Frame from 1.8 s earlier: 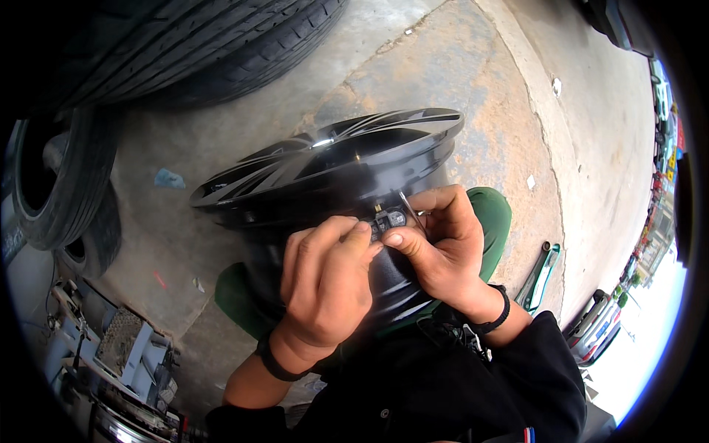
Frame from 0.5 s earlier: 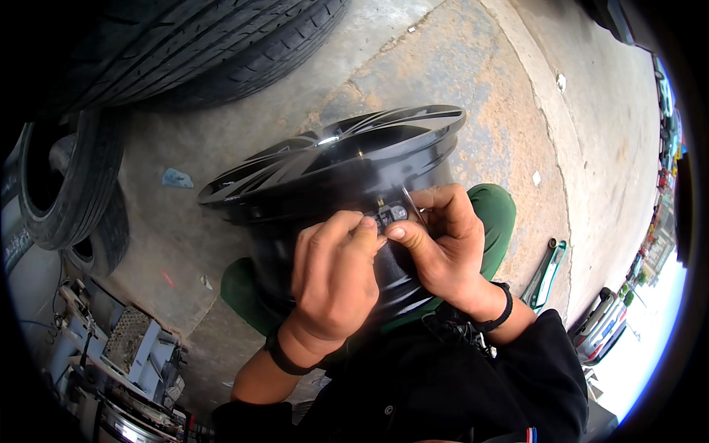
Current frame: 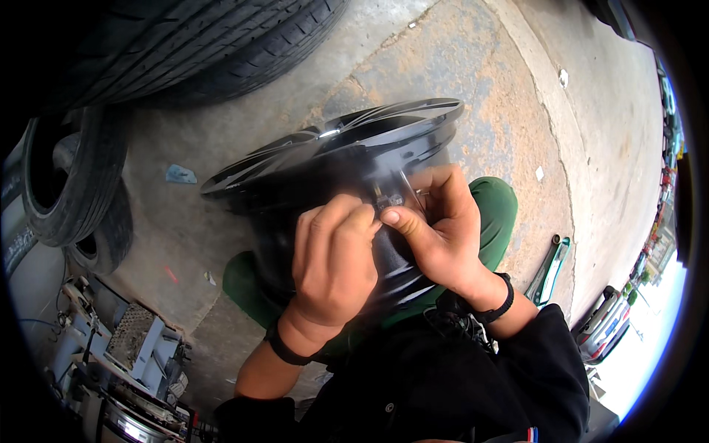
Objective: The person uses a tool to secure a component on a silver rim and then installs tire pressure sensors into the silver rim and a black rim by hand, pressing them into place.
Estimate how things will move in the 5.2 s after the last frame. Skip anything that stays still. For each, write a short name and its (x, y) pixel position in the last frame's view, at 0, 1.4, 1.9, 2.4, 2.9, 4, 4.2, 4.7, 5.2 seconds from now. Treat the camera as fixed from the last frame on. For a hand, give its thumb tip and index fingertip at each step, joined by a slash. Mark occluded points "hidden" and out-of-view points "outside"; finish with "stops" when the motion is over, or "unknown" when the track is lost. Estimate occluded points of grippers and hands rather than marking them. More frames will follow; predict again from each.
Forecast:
black tire pressure sensor: (388, 204) (383, 219) (387, 215) (387, 217) (389, 221) (386, 206) (386, 205) (382, 208) (383, 211)
small metal hex key: (413, 193) hidden hidden hidden hidden (436, 197) (436, 196) (432, 205) hidden
left hand: (371, 214)/(365, 204) (361, 232)/(373, 231) (360, 224)/(369, 231) (356, 225)/(363, 226) (366, 224)/(367, 213) (372, 220)/(368, 202) (369, 220)/(367, 205) (374, 220)/(365, 205) (375, 223)/(366, 210)
right hand: (384, 211)/(407, 187) (389, 230)/(407, 214) (390, 236)/(412, 214) (394, 231)/(409, 213) (396, 231)/(410, 212) (389, 215)/(404, 188) (389, 213)/(404, 187) (385, 215)/(398, 199) (388, 209)/(402, 202)

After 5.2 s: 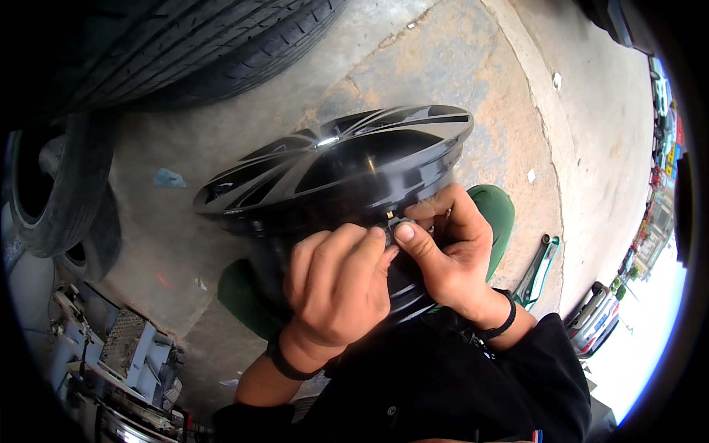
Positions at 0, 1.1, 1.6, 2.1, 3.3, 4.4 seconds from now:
black alloy wheel rim: (336, 199) (298, 180) (310, 178) (311, 176) (299, 177) (330, 181)
black tire pressure sensor: (392, 229) hidden hidden hidden hidden (374, 225)
left hand: (383, 242)/(376, 231) (308, 235)/(292, 200) (321, 238)/(296, 203) (307, 214)/(303, 206) (310, 242)/(281, 206) (382, 238)/(333, 178)
right hand: (396, 226)/(411, 219) (424, 237)/(451, 229) (447, 226)/(458, 218) (445, 232)/(458, 218) (420, 228)/(438, 217) (384, 224)/(391, 214)

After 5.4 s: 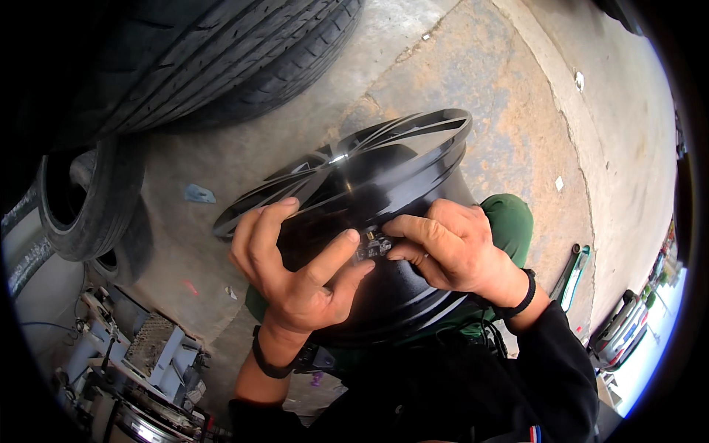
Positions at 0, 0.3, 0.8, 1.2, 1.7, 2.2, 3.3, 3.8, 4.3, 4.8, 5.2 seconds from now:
black alloy wheel rim: (354, 210) (352, 212) (357, 218) (358, 222) (369, 214) (364, 210) (350, 203) stops
black tire pressure sensor: (373, 247) (375, 250) (382, 249) (373, 256) (374, 236) hidden (352, 264) (329, 271) (308, 271) (309, 270) (319, 270)
small metal hex key: hidden hidden hidden hidden hidden (450, 280) (590, 149) (524, 163) (488, 170) (485, 172) hidden
left hand: (367, 255)/(350, 237) (365, 256)/(346, 240) (376, 255)/(345, 246) (365, 251)/(334, 255) (355, 246)/(337, 246) (361, 278)/(335, 242) (338, 282)/(324, 268) (327, 287)/(306, 271) (308, 284)/(291, 269) (308, 283)/(293, 266) (324, 279)/(307, 267)
right hand: (395, 251)/(395, 223) (387, 267)/(388, 225) (391, 263)/(399, 226) (384, 268)/(391, 240) (395, 233)/(405, 223) (441, 250)/(442, 276) (569, 151)/(560, 141) (491, 170)/(486, 164) (492, 170)/(487, 166) (478, 173)/(488, 172) (501, 180)/(504, 174)

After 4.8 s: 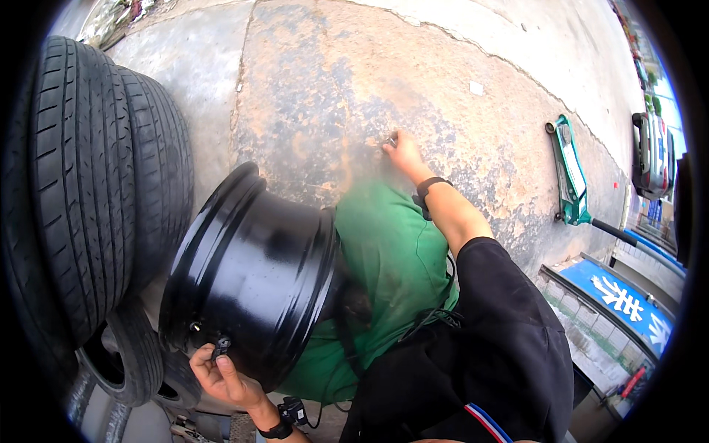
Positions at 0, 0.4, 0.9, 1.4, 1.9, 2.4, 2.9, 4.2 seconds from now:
black alloy wheel rim: (253, 275) (253, 275) (253, 275) (253, 275) (253, 275) (260, 281) (273, 282) (281, 285)
black tire pressure sensor: (220, 348) (223, 346) (224, 332) (211, 326) (209, 326) (207, 327) (206, 324) (203, 331)
left hand: (219, 356)/(213, 349) (227, 351)/(216, 347) (230, 330)/(215, 329) (216, 327)/(202, 324) stops
right hand: (383, 147)/(394, 137) (407, 137)/(408, 128) (266, 265)/(247, 251) (227, 327)/(204, 314) (221, 331)/(204, 319) (205, 315)/(156, 290) (219, 329)/(150, 290) (221, 335)/(151, 296)

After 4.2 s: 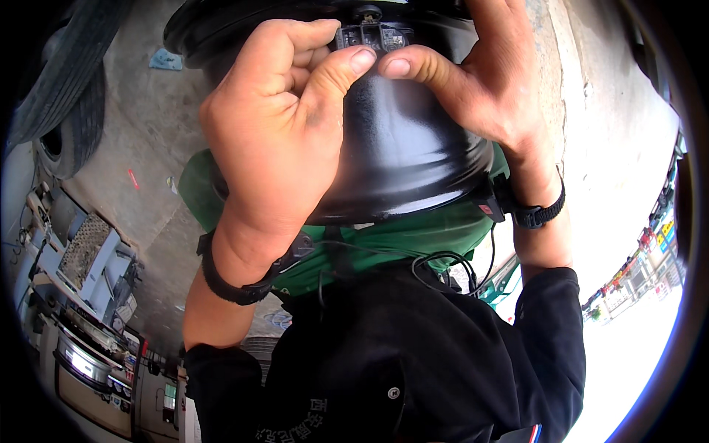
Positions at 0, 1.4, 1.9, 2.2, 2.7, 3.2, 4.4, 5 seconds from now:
black alloy wheel rim: (371, 111) (373, 102) (356, 96) (345, 101) (337, 107) (335, 103) (342, 88) (340, 79)
black tire pressure sensor: (373, 38) (379, 39) (372, 49) (370, 55) (364, 61) (374, 63) (372, 102) (325, 155)
right hand: (382, 74)/outside (394, 68)/outside (386, 80)/outside (383, 92)/outside (391, 93)/outside (393, 93)/outside (430, 72)/outside (405, 40)/outside

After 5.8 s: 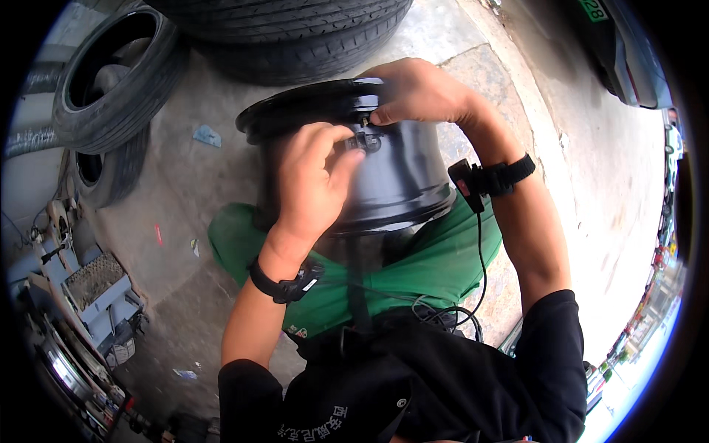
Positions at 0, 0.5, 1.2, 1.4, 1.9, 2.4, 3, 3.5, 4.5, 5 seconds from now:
black alloy wheel rim: (354, 157) (373, 167) (392, 153) (397, 153) (408, 142) (411, 142) (415, 134) (419, 127) (396, 157) (362, 157)
black tire pressure sensor: (363, 142) (388, 154) (389, 151) (388, 154) (391, 154) (372, 163) (375, 170) (374, 174) (367, 140) (299, 116)
left hand: (359, 154)/(348, 135) (379, 164)/(373, 143) (383, 159)/(377, 133) (382, 163)/(376, 136) (384, 164)/(384, 134) (356, 171)/(372, 137) (359, 179)/(379, 142) (357, 187)/(378, 147) (362, 146)/(359, 121) (293, 120)/(304, 97)
right hand: (379, 122)/(362, 89) (407, 137)/(397, 108) (421, 144)/(414, 96) (414, 156)/(417, 94) (411, 153)/(418, 99) (421, 149)/(406, 106) (418, 157)/(416, 118) (421, 146)/(424, 129) (397, 114)/(382, 106) (381, 123)/(375, 115)

